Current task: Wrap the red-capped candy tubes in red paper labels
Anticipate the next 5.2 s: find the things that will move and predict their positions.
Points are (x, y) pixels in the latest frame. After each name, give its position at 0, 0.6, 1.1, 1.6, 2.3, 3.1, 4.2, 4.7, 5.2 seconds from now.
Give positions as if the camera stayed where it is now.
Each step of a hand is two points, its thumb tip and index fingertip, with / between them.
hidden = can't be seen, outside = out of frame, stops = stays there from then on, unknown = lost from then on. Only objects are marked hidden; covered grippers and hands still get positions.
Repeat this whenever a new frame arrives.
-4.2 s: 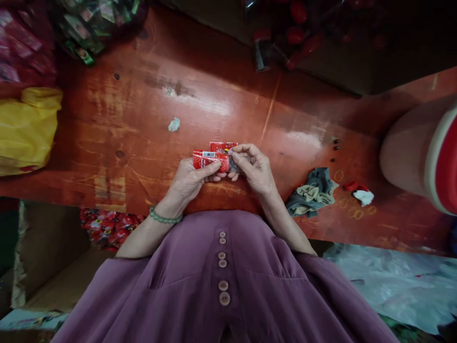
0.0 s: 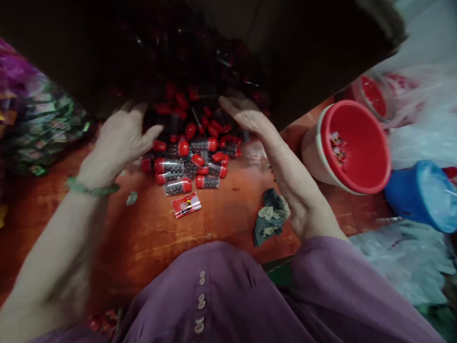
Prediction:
red paper label: (186, 205) (196, 200) (193, 198) (189, 195) stops
left hand: (168, 123)/(151, 104) (198, 209)/(201, 195) (188, 207)/(198, 199) (189, 206)/(199, 197) (193, 206)/(199, 197) (252, 134)/(249, 130) (241, 143)/(247, 137) (233, 140)/(235, 143) (250, 171)/(245, 173)
right hand: (223, 98)/(219, 102) (285, 158)/(280, 160) (279, 126)/(271, 124) (260, 107)/(260, 103) (268, 129)/(265, 124) (272, 126)/(273, 128) (247, 151)/(249, 144) (246, 156)/(251, 155) (253, 180)/(257, 174)

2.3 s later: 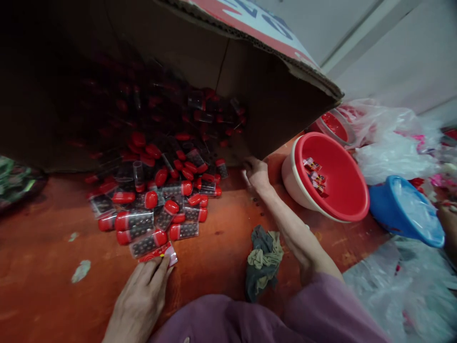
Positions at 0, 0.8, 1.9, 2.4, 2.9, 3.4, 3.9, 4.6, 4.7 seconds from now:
left hand: (164, 269)/(171, 255) (229, 171)/(226, 166) (218, 181)/(224, 174) (208, 180)/(211, 183) (228, 215)/(225, 216) (224, 224)/(223, 227) (216, 244)/(222, 236) (215, 238)/(218, 228) (217, 233)/(219, 224)
right hand: (245, 162)/(241, 158) (248, 160)/(249, 162) (227, 187)/(228, 179) (225, 193)/(231, 190) (235, 221)/(239, 212) (235, 233)/(238, 235) (222, 196)/(224, 196) (239, 170)/(240, 173) (238, 168)/(239, 171)

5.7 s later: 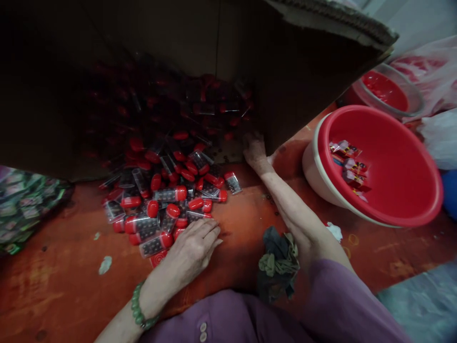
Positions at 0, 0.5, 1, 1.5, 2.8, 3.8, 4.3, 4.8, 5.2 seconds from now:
left hand: (219, 237)/(222, 228) (216, 242)/(219, 232) (223, 228)/(225, 222) (234, 197)/(233, 181) (221, 200)/(218, 191) (231, 162)/(230, 154) (233, 162)/(227, 161) (235, 160)/(231, 154) (234, 157)/(233, 154)
right hand: (247, 141)/(241, 142) (247, 132)/(242, 136) (236, 147)/(237, 147) (242, 136)/(244, 132) (216, 161)/(225, 147) (222, 151)/(221, 145) (233, 133)/(227, 138) (235, 136)/(226, 136) (233, 126)/(222, 134)

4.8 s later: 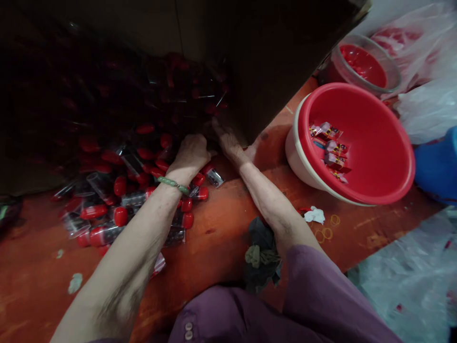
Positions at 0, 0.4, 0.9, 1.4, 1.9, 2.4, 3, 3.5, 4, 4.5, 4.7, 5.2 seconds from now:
clear uncapped tube: hidden hidden hidden (187, 185) (182, 231) (189, 226) (202, 213) (196, 208) (194, 209) (192, 206) (192, 206) (193, 212)
handful of brown candy balls: hidden hidden hidden hidden hidden hidden hidden hidden hidden (208, 160) (198, 189) (198, 199)
left hand: (214, 153)/(210, 147) (212, 150)/(211, 147) (208, 138)/(200, 132) (209, 192)/(188, 185) (190, 241)/(185, 217) (196, 233)/(189, 214) (212, 223)/(204, 205) (207, 215)/(199, 199) (202, 218)/(194, 200) (200, 215)/(190, 199) (201, 214)/(191, 197) (202, 214)/(195, 197)
right hand: (210, 126)/(201, 126) (205, 114)/(196, 124) (222, 122)/(217, 129) (227, 238)/(228, 239) (203, 230)/(202, 229) (194, 223)/(189, 223) (213, 160)/(198, 156) (219, 157)/(205, 156) (215, 157)/(207, 160) (200, 154)/(200, 152) (194, 172)/(194, 179) (209, 175)/(191, 187)

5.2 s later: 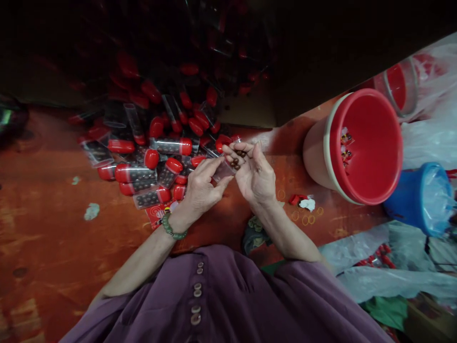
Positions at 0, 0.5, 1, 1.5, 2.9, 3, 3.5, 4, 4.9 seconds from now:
left hand: (230, 175)/(228, 158) (230, 177)/(226, 160) (228, 176)/(228, 159) (226, 174)/(224, 157) (222, 169)/(218, 154) (222, 170)/(219, 155) (224, 170)/(222, 155) (223, 171)/(221, 155) (226, 173)/(223, 156)
right hand: (259, 138)/(232, 146) (257, 149)/(229, 152) (235, 110)/(229, 104) (250, 96)/(248, 91) (240, 110)/(232, 103) (239, 106)/(233, 93) (231, 102)/(225, 88) (236, 103)/(224, 96) (278, 134)/(278, 139)

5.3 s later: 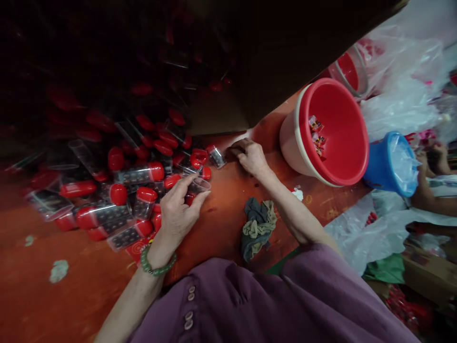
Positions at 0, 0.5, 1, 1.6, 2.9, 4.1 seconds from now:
clear uncapped tube: (199, 186) (199, 185) (197, 189) (200, 191) (201, 197) (201, 197)
left hand: (207, 190)/(201, 174) (206, 190)/(202, 174) (211, 191)/(202, 177) (212, 200)/(211, 182) (213, 200)/(216, 191) (214, 200)/(215, 194)
right hand: (232, 150)/(228, 149) (233, 158)/(230, 156) (222, 157)/(220, 157) (202, 180)/(201, 181) (215, 125)/(210, 122) (93, 115)/(95, 82)

